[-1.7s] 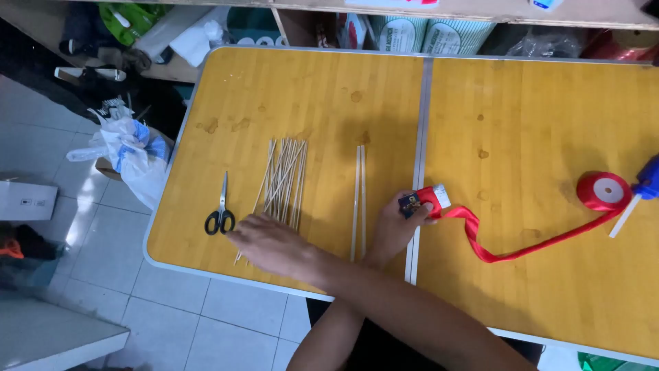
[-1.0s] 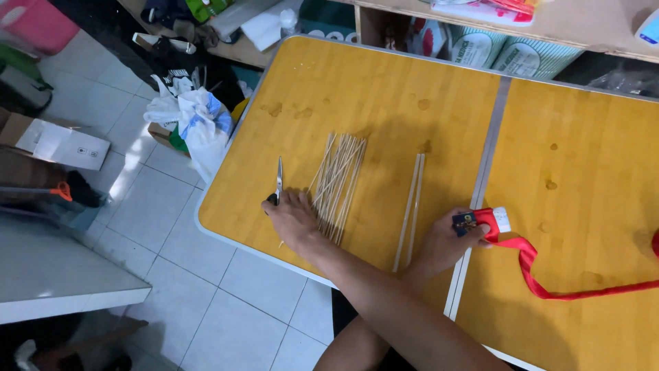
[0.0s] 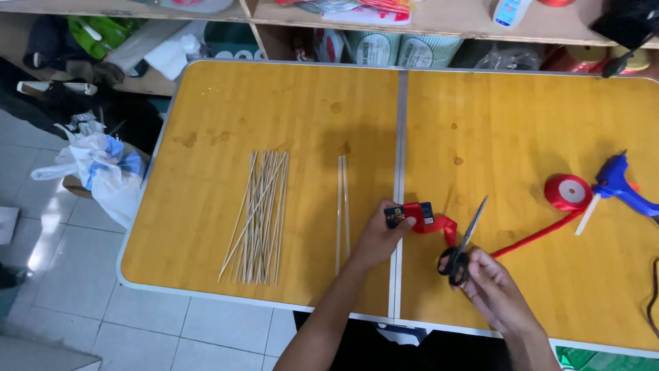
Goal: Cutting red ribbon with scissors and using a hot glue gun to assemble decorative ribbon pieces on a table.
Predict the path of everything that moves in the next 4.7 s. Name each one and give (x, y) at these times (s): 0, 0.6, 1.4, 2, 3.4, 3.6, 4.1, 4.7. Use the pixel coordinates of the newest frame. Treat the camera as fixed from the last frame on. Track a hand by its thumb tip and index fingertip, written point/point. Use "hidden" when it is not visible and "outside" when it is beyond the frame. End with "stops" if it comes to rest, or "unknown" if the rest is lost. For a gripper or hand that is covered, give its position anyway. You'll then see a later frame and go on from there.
black-handled scissors: (461, 248) (492, 257) (496, 273) (488, 273) (470, 270) (467, 269) (477, 263) (484, 254)
dark blue printed card: (409, 214) (422, 214) (432, 222) (434, 234) (427, 232) (426, 231) (444, 223) (446, 216)
looped red satin ribbon: (415, 217) (427, 220) (438, 230) (439, 241) (430, 240) (428, 238) (445, 230) (447, 223)
left hand: (413, 218)/(401, 215) (424, 217)/(413, 210) (433, 227)/(420, 219) (434, 241)/(431, 226) (429, 238)/(434, 213) (426, 238)/(429, 214) (429, 242)/(435, 216) (422, 230)/(436, 205)
right hand: (470, 263)/(467, 273) (490, 284)/(479, 252) (516, 288)/(476, 282) (505, 281)/(475, 267) (482, 268)/(455, 259) (479, 268)/(455, 256) (491, 272)/(474, 253) (500, 263)/(474, 229)

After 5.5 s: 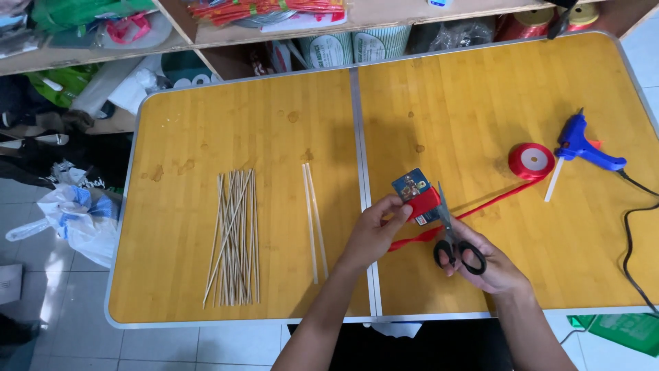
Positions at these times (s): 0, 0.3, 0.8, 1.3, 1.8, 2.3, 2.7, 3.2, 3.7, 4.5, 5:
black-handled scissors: (451, 236) (451, 239) (453, 250) (446, 259) (442, 268) (472, 197) (454, 192) (453, 182) (456, 182) (455, 181) (446, 183)
dark blue printed card: (419, 197) (418, 199) (414, 208) (407, 211) (400, 205) (421, 215) (418, 216) (414, 207) (418, 209) (413, 207) (412, 209)
looped red satin ribbon: (422, 203) (421, 206) (416, 215) (410, 217) (403, 211) (417, 223) (411, 225) (411, 216) (412, 219) (409, 218) (406, 218)
left hand: (410, 208)/(412, 210) (414, 217)/(415, 215) (404, 218)/(407, 219) (401, 218)/(406, 214) (393, 211)/(394, 216) (409, 220)/(409, 222) (407, 223)/(404, 225) (405, 214)/(396, 197) (409, 223)/(412, 214) (404, 214)/(406, 208) (406, 210)/(413, 203)
right hand: (465, 252)/(445, 212) (466, 257)/(444, 216) (484, 263)/(428, 232) (467, 275)/(432, 263) (470, 291)/(424, 275) (434, 219)/(454, 195) (423, 206)/(440, 195) (423, 193)/(439, 184) (421, 192)/(438, 183) (417, 191)/(435, 183) (413, 191)/(430, 181)

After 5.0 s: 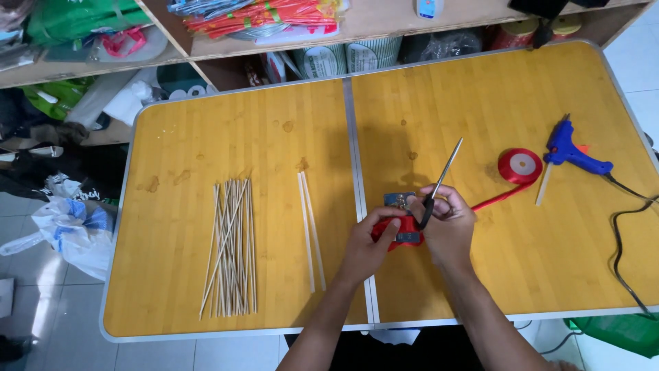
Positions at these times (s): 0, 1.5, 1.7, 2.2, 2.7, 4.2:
black-handled scissors: (436, 191) (433, 176) (417, 259) (407, 264) (408, 265) (409, 274)
looped red satin ribbon: (397, 226) (371, 215) (365, 211) (372, 218) (384, 226) (394, 241)
left hand: (397, 218)/(403, 211) (360, 212)/(370, 205) (355, 210)/(363, 204) (361, 217)/(368, 210) (374, 225)/(381, 220) (382, 237)/(387, 239)
right hand: (404, 199)/(420, 189) (420, 192)/(431, 180) (419, 274)/(406, 275) (417, 273)/(396, 280) (417, 279)/(397, 280) (398, 288)/(402, 290)

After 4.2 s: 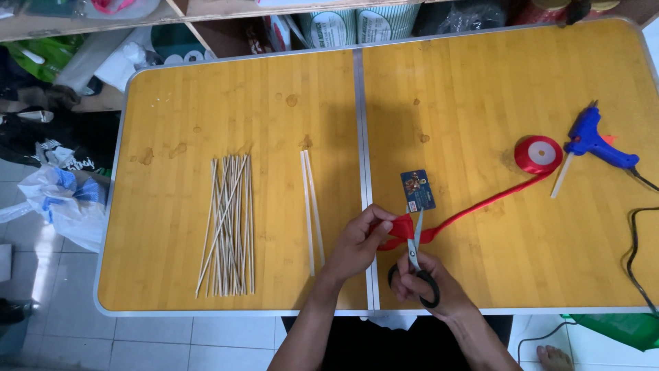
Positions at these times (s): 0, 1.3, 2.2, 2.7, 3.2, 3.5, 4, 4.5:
black-handled scissors: (414, 263) (415, 248) (415, 241) (422, 236) (449, 218) (464, 193) (460, 199) (460, 198)
looped red satin ribbon: (401, 228) (401, 220) (402, 221) (401, 229) (391, 214) (389, 210) stops
left hand: (389, 223)/(393, 225) (388, 216)/(391, 219) (391, 218)/(394, 220) (390, 220)/(393, 223) (379, 211)/(386, 206) (376, 207)/(385, 200) stops
right hand: (402, 277)/(406, 278) (405, 258)/(409, 263) (404, 248)/(407, 255) (424, 246)/(412, 253) (435, 235)/(456, 216) (455, 213)/(480, 209) (473, 211)/(469, 214) (463, 221)/(478, 221)

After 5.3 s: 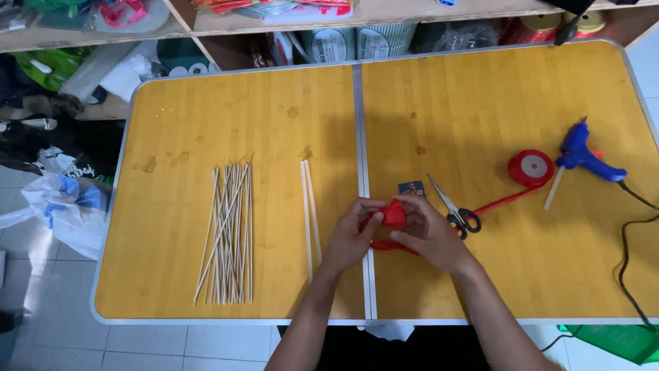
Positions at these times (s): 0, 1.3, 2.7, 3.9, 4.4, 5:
looped red satin ribbon: (391, 215) (397, 218) (398, 232) (390, 230) (387, 229) (391, 222)
left hand: (380, 213)/(385, 204) (375, 215)/(379, 207) (403, 251)/(398, 216) (389, 218)/(397, 228) (383, 214)/(395, 229) (388, 219)/(397, 227)
right hand: (388, 238)/(394, 196) (391, 234)/(400, 200) (399, 257)/(397, 227) (403, 226)/(395, 220) (404, 225)/(394, 220) (404, 221)/(395, 206)

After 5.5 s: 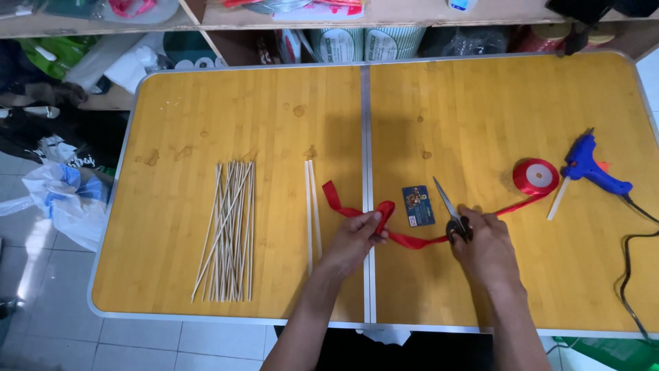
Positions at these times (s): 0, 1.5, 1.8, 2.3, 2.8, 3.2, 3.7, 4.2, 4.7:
black-handled scissors: (454, 215) (418, 255) (416, 252) (413, 246) (413, 258) (420, 256) (422, 252) (421, 250) (416, 262)
looped red satin ribbon: (383, 215) (378, 210) (381, 213) (392, 222) (391, 227) (398, 230) stops
left hand: (378, 214)/(389, 218) (373, 208)/(386, 222) (378, 211)/(390, 221) (387, 220)/(391, 235) (385, 225)/(392, 228) (389, 229)/(392, 221) (391, 230)/(406, 217) (391, 228)/(397, 222) (394, 229)/(396, 234)
right hand: (454, 239)/(462, 211) (435, 265)/(402, 262) (435, 259)/(399, 259) (425, 255)/(398, 252) (424, 276)/(402, 266) (437, 274)/(409, 266) (436, 270)/(409, 264) (437, 268)/(410, 262) (404, 285)/(409, 274)

